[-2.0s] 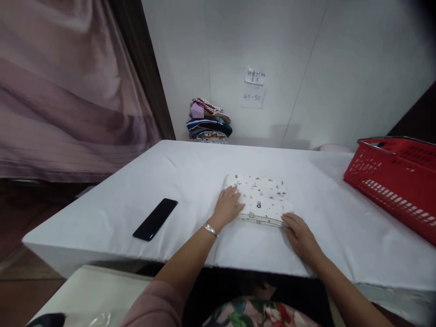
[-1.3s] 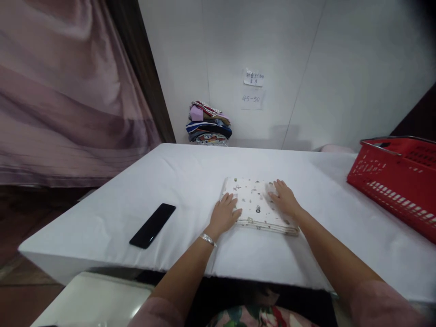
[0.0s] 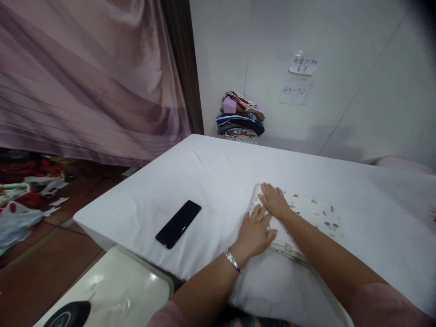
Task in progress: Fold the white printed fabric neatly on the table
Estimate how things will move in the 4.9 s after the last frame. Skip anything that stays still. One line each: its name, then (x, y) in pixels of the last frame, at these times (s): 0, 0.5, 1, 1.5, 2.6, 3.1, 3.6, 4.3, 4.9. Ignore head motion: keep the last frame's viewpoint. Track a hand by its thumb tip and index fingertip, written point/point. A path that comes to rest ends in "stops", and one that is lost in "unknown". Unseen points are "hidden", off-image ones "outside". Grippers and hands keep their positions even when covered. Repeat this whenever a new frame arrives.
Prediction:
folded white printed fabric: (297, 221) (297, 221) (297, 221) (297, 221) (297, 221) (297, 221) (297, 220) (304, 227) (308, 229)
left hand: (276, 232)/(273, 216) (276, 233)/(273, 217) (274, 231)/(273, 217) (273, 229)/(271, 216) (276, 214)/(269, 200) (270, 209)/(261, 196) (266, 213)/(253, 206) (273, 231)/(262, 212) (286, 259)/(287, 252)
right hand: (261, 196)/(261, 186) (254, 193)/(255, 184) (258, 193)/(261, 182) (267, 199)/(269, 188) (311, 224)/(310, 214) (332, 233)/(332, 221) (346, 250)/(345, 235) (359, 252)/(360, 239) (332, 264)/(319, 250)

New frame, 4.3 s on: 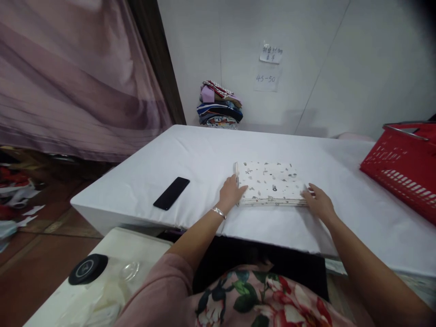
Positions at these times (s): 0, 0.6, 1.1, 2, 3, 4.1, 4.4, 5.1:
left hand: (246, 186)/(238, 176) (254, 201)/(255, 198) (255, 195)/(254, 200) (263, 195)/(260, 198) (271, 199)/(268, 196) (258, 197)/(269, 191) (257, 196)/(268, 194) (260, 196)/(266, 195)
right hand: (303, 191)/(306, 185) (285, 200)/(278, 195) (285, 199)/(278, 195) (282, 198)/(277, 195) (282, 195)/(282, 199) (282, 197)/(277, 196) (283, 198)/(275, 197) (279, 198)/(273, 195)

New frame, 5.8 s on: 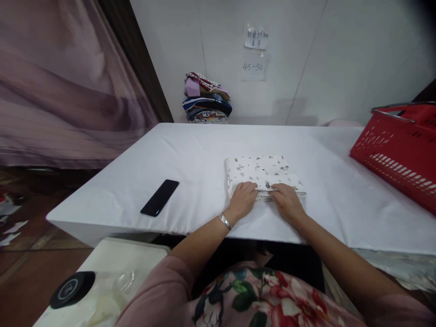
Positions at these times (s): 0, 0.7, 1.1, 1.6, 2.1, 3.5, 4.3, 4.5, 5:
folded white printed fabric: (263, 177) (262, 177) (263, 177) (260, 176) (260, 176) (261, 178) (250, 188) stops
left hand: (254, 195)/(256, 196) (255, 197)/(257, 197) (260, 197)/(259, 196) (261, 199)/(260, 184) (260, 193)/(256, 178) (236, 173)/(227, 169) (232, 165)/(226, 155) (229, 164)/(225, 159) (228, 166)/(226, 158)
right hand: (274, 196)/(269, 195) (272, 197)/(266, 195) (272, 198)/(265, 195) (274, 190)/(270, 183) (284, 180)/(283, 173) (283, 171)/(284, 177) (274, 203)/(274, 209) (270, 200)/(272, 207) (264, 179)/(267, 181)

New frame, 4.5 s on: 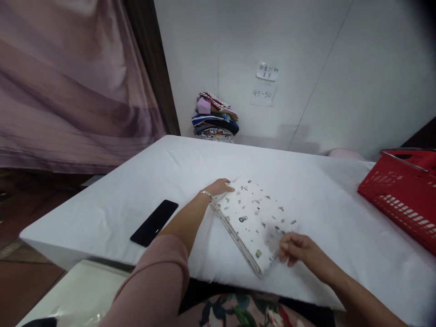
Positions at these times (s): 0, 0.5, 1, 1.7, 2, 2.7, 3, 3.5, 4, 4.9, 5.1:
folded white printed fabric: (253, 221) (254, 222) (254, 222) (253, 222) (247, 223) (255, 216) (262, 222) (263, 213) (266, 215) (261, 215) (261, 215)
left hand: (235, 190)/(230, 182) (234, 191)/(231, 182) (221, 188)/(211, 182) (229, 205)/(226, 210) (231, 206)/(225, 203) (257, 207)/(248, 198) (258, 206)/(251, 199) (242, 200)/(237, 200) (241, 206)/(235, 203) (238, 187)/(232, 189) (237, 190)/(234, 192)
right hand: (281, 244)/(283, 253) (272, 212)/(274, 212) (273, 215)/(276, 223) (269, 209)/(264, 216) (268, 207)/(267, 209) (260, 215)/(259, 207) (267, 214)/(262, 204) (283, 206)/(283, 201) (286, 209)/(287, 202) (263, 218)/(260, 207) (263, 218)/(260, 207)

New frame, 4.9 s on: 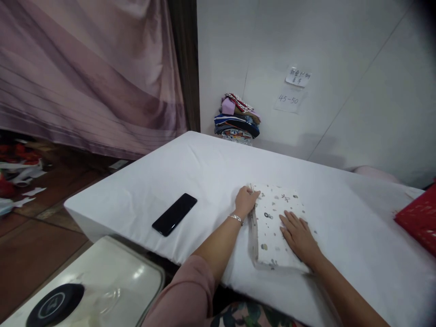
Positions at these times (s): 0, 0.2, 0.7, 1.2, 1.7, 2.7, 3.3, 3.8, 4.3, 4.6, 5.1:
right hand: (283, 229)/(279, 217) (282, 229)/(279, 217) (283, 230)/(280, 218) (283, 230)/(280, 217) (283, 229)/(280, 218) (283, 230)/(280, 218) (283, 229)/(280, 218) (272, 210)/(269, 199) (256, 195)/(255, 187) (255, 194)/(250, 186) (287, 198)/(289, 188)

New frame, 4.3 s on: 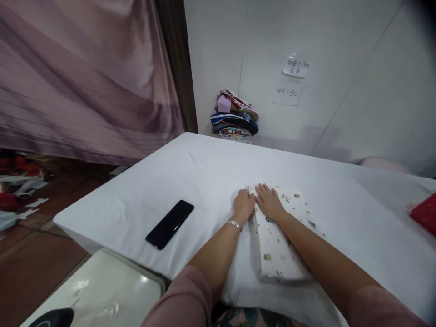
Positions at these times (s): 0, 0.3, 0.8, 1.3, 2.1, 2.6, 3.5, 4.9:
folded white printed fabric: (284, 232) (284, 232) (287, 232) (292, 231) (302, 215) (298, 215) (298, 211) (297, 216)
left hand: (251, 194)/(250, 197) (251, 193)/(250, 197) (251, 194)/(251, 198) (253, 196)/(253, 201) (261, 199)/(265, 192) (269, 210)/(278, 208) (270, 211)/(276, 208) (288, 225)/(285, 230)
right hand: (257, 198)/(255, 188) (256, 197)/(251, 188) (290, 199)/(292, 187) (300, 206)/(305, 196) (294, 232)/(288, 226) (297, 232)/(289, 227) (297, 241)/(287, 227) (290, 199)/(291, 189)

